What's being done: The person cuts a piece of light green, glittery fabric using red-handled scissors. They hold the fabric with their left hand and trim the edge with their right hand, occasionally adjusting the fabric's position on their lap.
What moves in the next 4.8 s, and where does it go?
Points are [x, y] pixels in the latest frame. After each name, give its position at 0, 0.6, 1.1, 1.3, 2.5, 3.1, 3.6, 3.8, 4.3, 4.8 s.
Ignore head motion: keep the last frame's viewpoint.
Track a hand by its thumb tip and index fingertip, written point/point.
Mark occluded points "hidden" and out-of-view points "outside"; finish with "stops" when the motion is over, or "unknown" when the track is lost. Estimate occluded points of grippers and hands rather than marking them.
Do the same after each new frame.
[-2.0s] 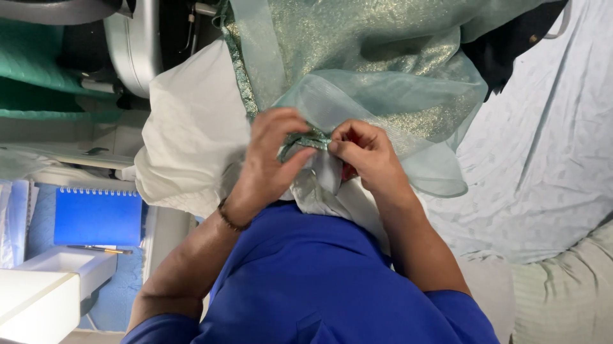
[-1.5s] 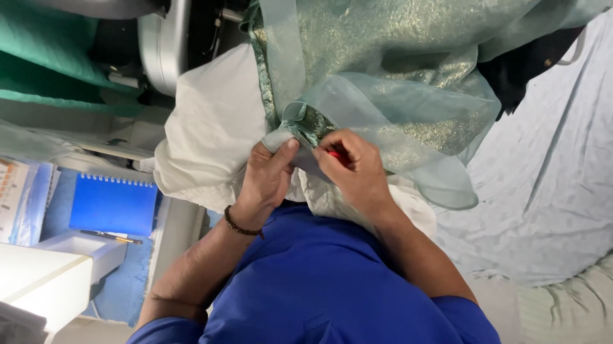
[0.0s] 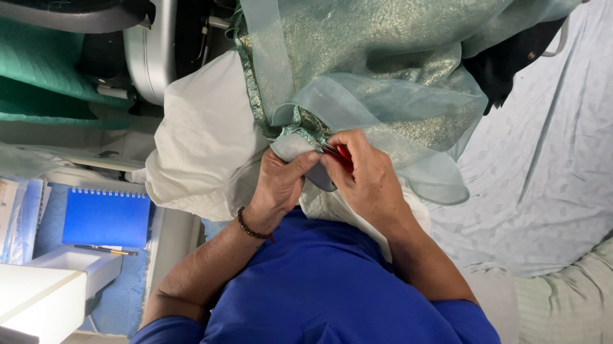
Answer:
small red-handled scissors: [341, 155] [349, 169] [356, 150] [359, 155] [366, 150] [364, 140] [356, 126] [365, 127] [366, 130] [363, 155]
left hand: [315, 153]/[311, 147] [318, 157]/[311, 144] [326, 149]/[317, 137] [332, 143]/[324, 134] [341, 149]/[334, 135] [336, 151]/[331, 139] [315, 145]/[314, 134] [321, 148]/[317, 137] [333, 149]/[324, 135] [334, 149]/[324, 134]
right hand: [325, 156]/[332, 144] [322, 147]/[324, 148] [349, 152]/[343, 127] [350, 157]/[353, 131] [355, 147]/[364, 124] [339, 135]/[334, 117] [338, 132]/[338, 116] [348, 125]/[348, 109] [347, 125]/[354, 108] [353, 165]/[356, 134]

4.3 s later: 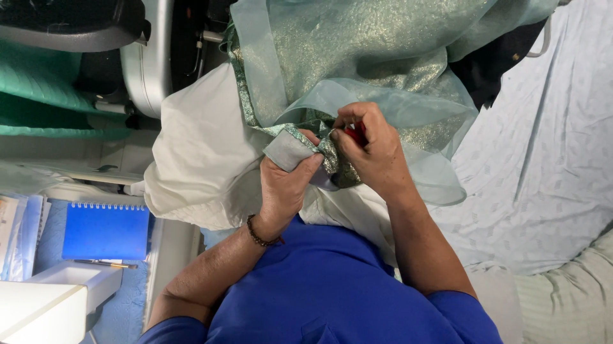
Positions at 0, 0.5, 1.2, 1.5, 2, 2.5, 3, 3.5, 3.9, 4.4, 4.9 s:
small red-handled scissors: [355, 134] [352, 158] [350, 159] [350, 159] [364, 150] [356, 158] [351, 169] [350, 164] [356, 167] [362, 149] [367, 143]
left hand: [324, 153]/[315, 140] [325, 153]/[315, 139] [327, 152]/[321, 139] [328, 152]/[321, 139] [326, 155]/[320, 143] [323, 155]/[314, 142] [323, 158]/[315, 146] [325, 160]/[319, 147] [327, 156]/[322, 142] [331, 164]/[325, 147] [327, 158]/[325, 143]
right hand: [337, 129]/[342, 112] [343, 169]/[345, 138] [342, 169]/[345, 141] [342, 169]/[345, 142] [355, 154]/[370, 121] [346, 163]/[357, 133] [344, 178]/[347, 138] [339, 171]/[346, 132] [346, 173]/[351, 133] [345, 154]/[338, 129] [349, 144]/[345, 117]

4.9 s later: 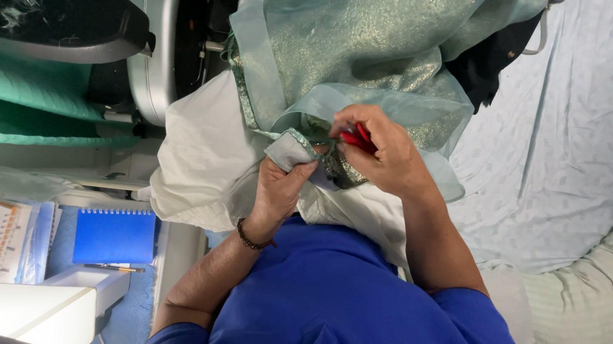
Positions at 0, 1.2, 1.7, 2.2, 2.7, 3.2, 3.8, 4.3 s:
light green glittery fabric: [348, 75] [346, 75] [341, 74] [337, 71] [342, 71] [341, 73] [340, 68] [337, 67]
small red-handled scissors: [357, 140] [366, 145] [357, 153] [375, 152] [389, 155] [382, 157] [389, 147] [391, 146]
left hand: [321, 157]/[319, 144] [319, 159]/[309, 147] [316, 156]/[310, 145] [319, 144]/[328, 148] [326, 121]/[326, 116] [348, 129]/[341, 125] [362, 137]/[353, 118] [356, 152]/[356, 135]
right hand: [341, 143]/[335, 116] [347, 150]/[350, 135] [335, 156]/[342, 122] [354, 152]/[364, 119] [371, 156]/[379, 123] [370, 162]/[378, 132] [379, 151]/[383, 130] [381, 147]/[385, 129]

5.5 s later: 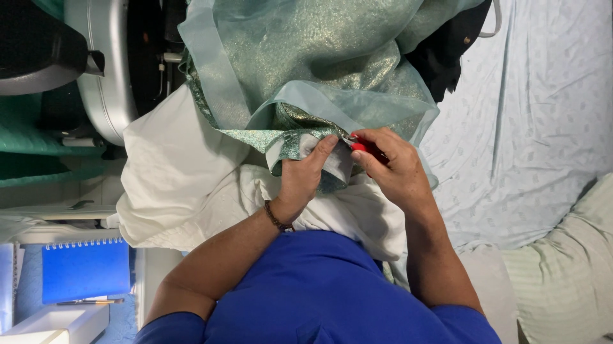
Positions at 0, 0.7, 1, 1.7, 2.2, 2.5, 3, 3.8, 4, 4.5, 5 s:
left hand: [316, 148]/[338, 129] [315, 155]/[339, 136] [313, 155]/[338, 137] [313, 155]/[338, 137] [313, 155]/[337, 139] [315, 154]/[338, 139] [316, 155]/[340, 139] [318, 156]/[338, 142] [319, 154]/[339, 141] [331, 159]/[336, 140] [324, 160]/[337, 144]

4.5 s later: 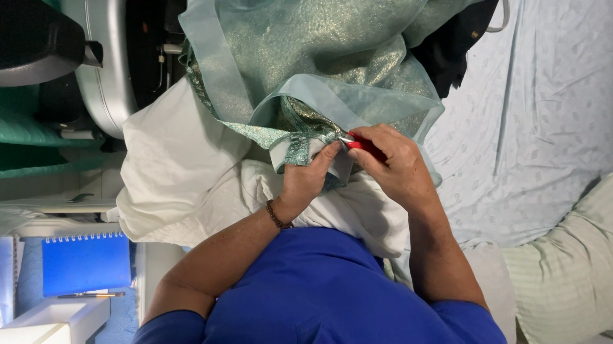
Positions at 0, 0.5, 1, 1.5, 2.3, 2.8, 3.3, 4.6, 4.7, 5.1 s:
light green glittery fabric: [312, 63] [312, 63] [310, 64] [306, 69] [300, 66] [301, 71] [314, 86] [316, 82] [316, 81] [309, 82]
small red-handled scissors: [359, 144] [358, 144] [361, 151] [343, 145] [359, 111] [24, 40] hidden [385, 151] stops
left hand: [331, 158]/[336, 139] [325, 159]/[338, 143] [339, 146]/[337, 141] [325, 131]/[322, 129] [312, 134]/[313, 130] [310, 170]/[297, 200] [303, 186]/[310, 171] [308, 165]/[310, 144] [308, 163]/[309, 143] [301, 165]/[300, 156]
right hand: [350, 150]/[351, 130] [352, 148]/[349, 132] [344, 149]/[342, 134] [329, 144]/[327, 132] [337, 115]/[336, 114] [43, 49]/[46, 54] unknown

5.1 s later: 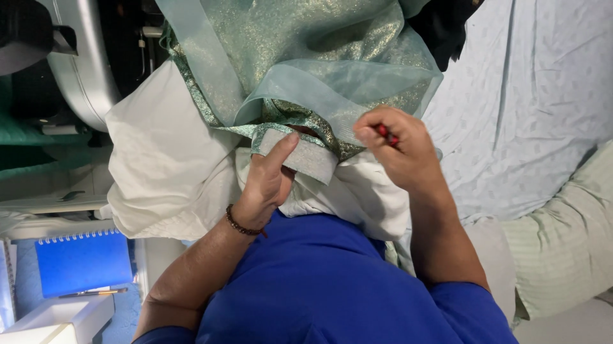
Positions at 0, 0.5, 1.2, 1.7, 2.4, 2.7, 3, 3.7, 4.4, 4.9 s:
light green glittery fabric: [302, 55] [308, 58] [307, 56] [315, 67] [335, 67] [331, 70] [334, 67] [330, 61] [313, 51] [306, 54]
small red-handled scissors: [386, 135] [364, 136] [377, 132] [490, 169] [473, 185] hidden hidden hidden [346, 153] [348, 152]
left hand: [295, 147]/[294, 138] [304, 137]/[304, 140] [324, 124]/[319, 123] [303, 137]/[304, 122] [297, 125]/[294, 116] [291, 120]/[279, 105] [293, 120]/[286, 107] [291, 141]/[285, 115] [283, 136]/[282, 130] [300, 150]/[302, 139]
right hand: [359, 129]/[356, 132] [337, 135]/[336, 136] [350, 127]/[351, 130] [492, 140]/[492, 142] [474, 163]/[470, 157] [454, 156]/[455, 154] [457, 167]/[456, 169] [500, 165]/[499, 168] [321, 149]/[328, 137] [317, 148]/[331, 122]

